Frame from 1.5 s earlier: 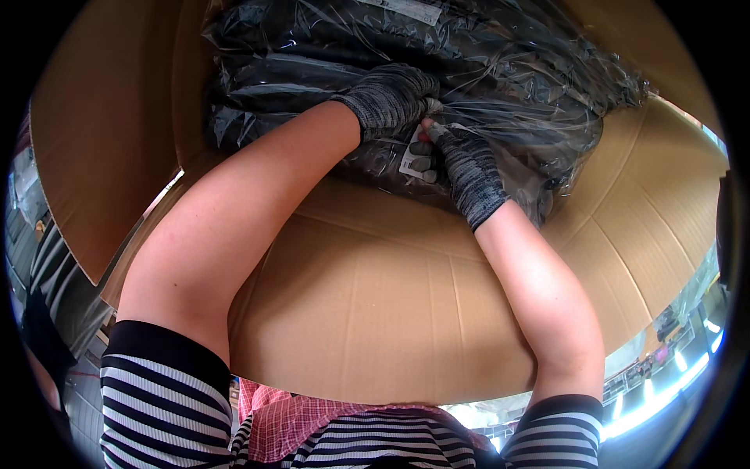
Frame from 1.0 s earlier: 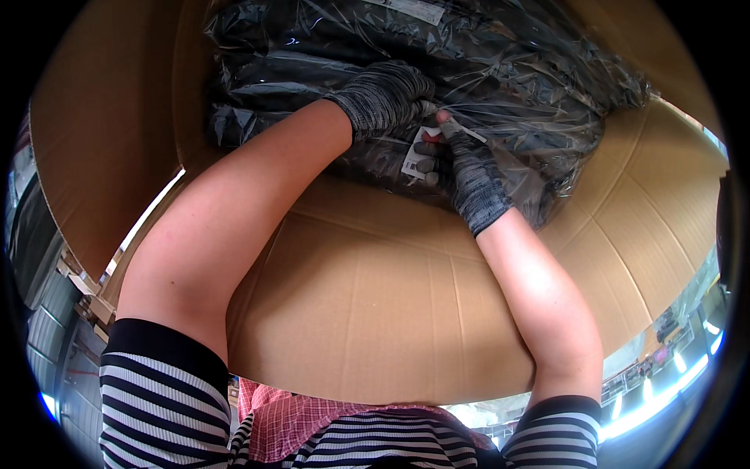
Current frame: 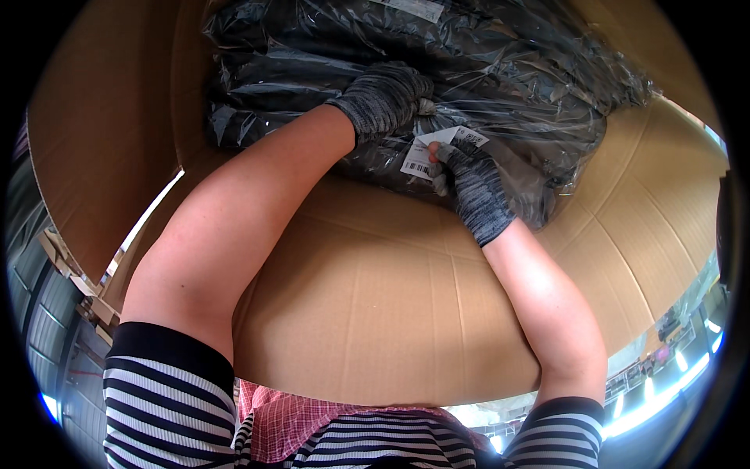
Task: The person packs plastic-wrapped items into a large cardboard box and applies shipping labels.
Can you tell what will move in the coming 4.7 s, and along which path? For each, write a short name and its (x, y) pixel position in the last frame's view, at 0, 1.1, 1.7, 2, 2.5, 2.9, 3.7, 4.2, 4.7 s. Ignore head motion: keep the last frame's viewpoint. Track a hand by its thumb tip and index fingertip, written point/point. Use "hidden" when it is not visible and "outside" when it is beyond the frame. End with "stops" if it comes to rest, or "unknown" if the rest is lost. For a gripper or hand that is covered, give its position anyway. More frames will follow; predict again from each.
left hand: (431, 108)/(421, 101) (454, 118)/(453, 110) (459, 109)/(454, 99) (457, 106)/(452, 99) (458, 108)/(453, 102) (479, 125)/(474, 111) (485, 116)/(476, 103) (487, 124)/(479, 108) (488, 120)/(479, 110)
right hand: (438, 144)/(433, 152) (448, 128)/(440, 137) (448, 133)/(437, 142) (448, 138)/(435, 146) (456, 127)/(445, 142) (457, 136)/(445, 142) (457, 136)/(445, 140) (463, 135)/(451, 141) (465, 136)/(452, 140)

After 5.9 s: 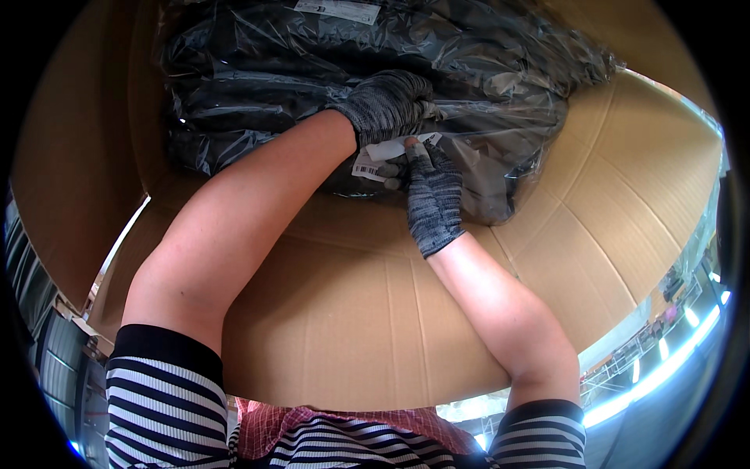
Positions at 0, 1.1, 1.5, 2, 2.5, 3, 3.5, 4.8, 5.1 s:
white shipping label with barcode and QR code: (384, 154) (408, 161) stops
left hand: (436, 113)/(425, 101) (420, 139)/(430, 119) (413, 137)/(425, 116) (410, 136)/(417, 118) (411, 143)/(420, 119) (411, 147)/(427, 117) (411, 149)/(425, 116) (411, 144)/(427, 128) (404, 152)/(417, 132)
right hand: (411, 140)/(400, 144) (444, 128)/(445, 113) (428, 112)/(430, 97) (425, 107)/(431, 99) (422, 106)/(427, 95) (420, 107)/(426, 98) (420, 105)/(426, 95) (418, 107)/(425, 100) (418, 105)/(422, 93)

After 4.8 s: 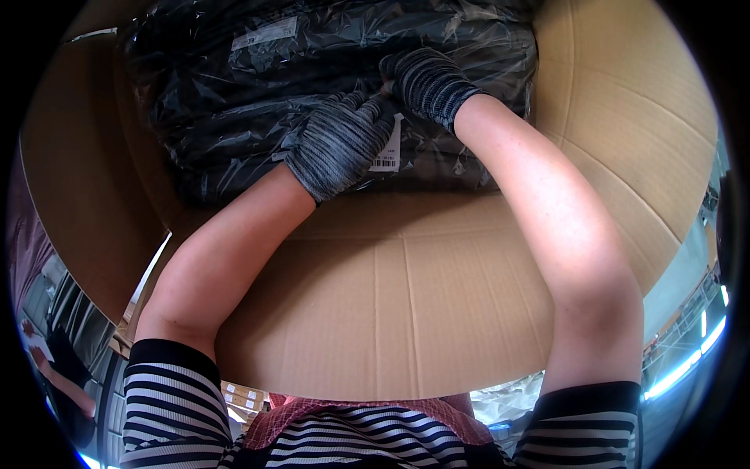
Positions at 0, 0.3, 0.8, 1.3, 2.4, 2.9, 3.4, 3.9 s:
white shipping label with barcode and QR code: (389, 144) (390, 144) (368, 149) (375, 142) (372, 139) (383, 143) (381, 147) (385, 149)
left hand: (381, 126)/(393, 105) (377, 136)/(386, 113) (320, 135)/(315, 122) (344, 121)/(354, 146) (347, 139)/(350, 137) (384, 126)/(413, 111) (373, 115)/(415, 111) (374, 114)/(418, 108)
right hand: (385, 88)/(392, 79) (385, 86)/(388, 74) (432, 98)/(437, 90) (401, 88)/(396, 114) (385, 123)/(392, 131) (404, 130)/(413, 133) (401, 135)/(409, 140) (402, 136)/(408, 144)

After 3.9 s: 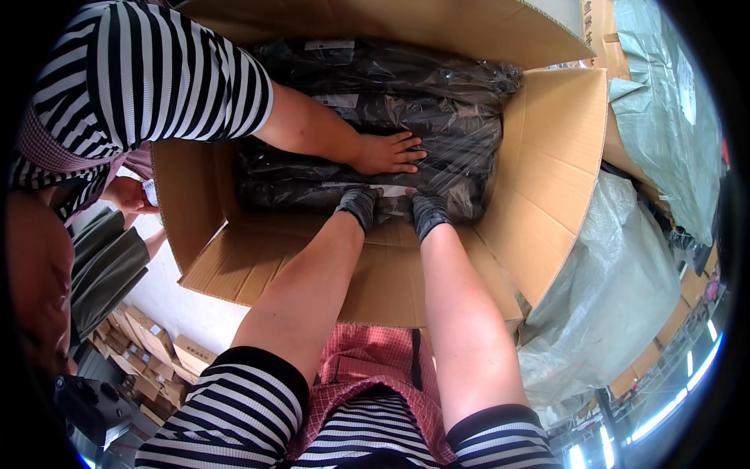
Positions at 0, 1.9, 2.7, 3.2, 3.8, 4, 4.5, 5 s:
left hand: (389, 168)/(418, 168) (386, 192)/(387, 190) (377, 205)/(379, 208) (388, 187)/(400, 182) (384, 160)/(405, 181) (386, 159)/(406, 180) (384, 163)/(406, 181) (376, 192)/(375, 192)
right hand: (405, 185)/(408, 191) (405, 199)/(410, 207) (425, 189)/(413, 202) (395, 185)/(399, 190) (393, 187)/(395, 185) stops

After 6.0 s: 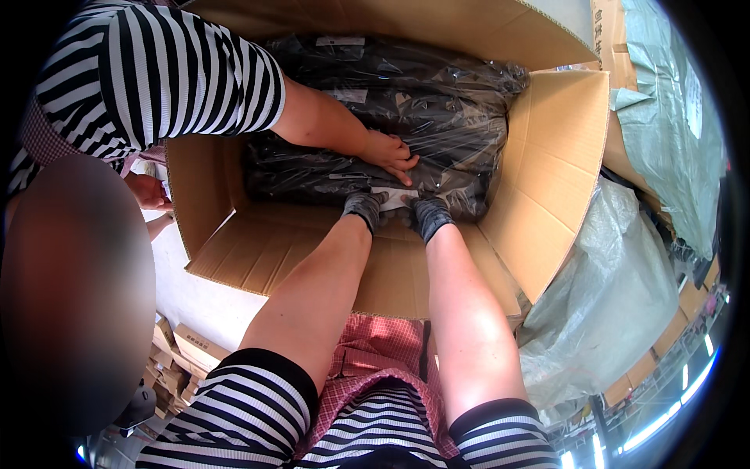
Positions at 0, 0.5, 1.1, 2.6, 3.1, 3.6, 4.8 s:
white shipping label with barcode and QR code: (395, 198) (396, 201) (393, 204) (390, 210) (395, 199) (391, 166) (393, 158)
left hand: (387, 192)/(385, 192) (389, 194)/(385, 196) (383, 200)/(378, 204) (381, 207)/(380, 210) (386, 175)/(386, 175) (377, 149)/(376, 149) (228, 97)/(273, 99)
right hand: (398, 195)/(403, 202) (398, 198)/(406, 204) (397, 201)/(407, 206) (395, 212)/(401, 217) (422, 175)/(416, 184) (417, 166)/(425, 159) (424, 165)/(426, 157)

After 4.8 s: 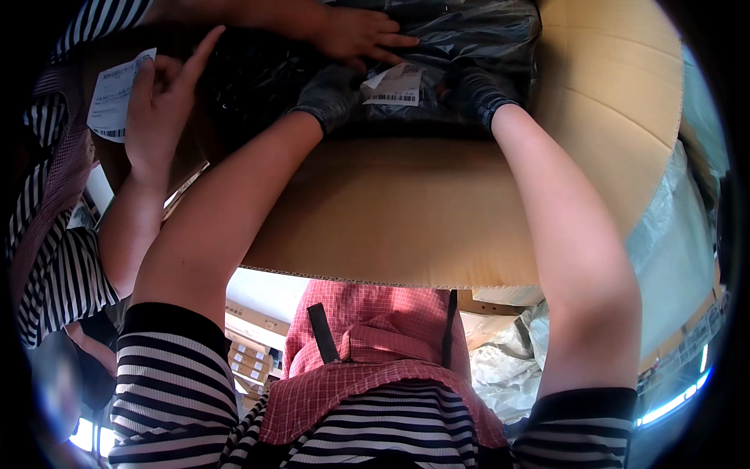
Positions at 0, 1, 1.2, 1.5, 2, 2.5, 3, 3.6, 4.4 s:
left hand: (148, 64)/(216, 45) (137, 69)/(190, 46) (357, 86)/(365, 54) (402, 101)/(396, 97) (414, 104)/(402, 98) (404, 104)/(397, 101) (402, 102)/(395, 102) (400, 100)/(394, 102) (394, 99)/(391, 99)
right hand: (443, 94)/(444, 85) (428, 111)/(433, 98) (424, 115)/(427, 104) (426, 117)/(427, 104) (423, 119)/(425, 106) (425, 119)/(422, 106) (426, 109)/(423, 99) stops

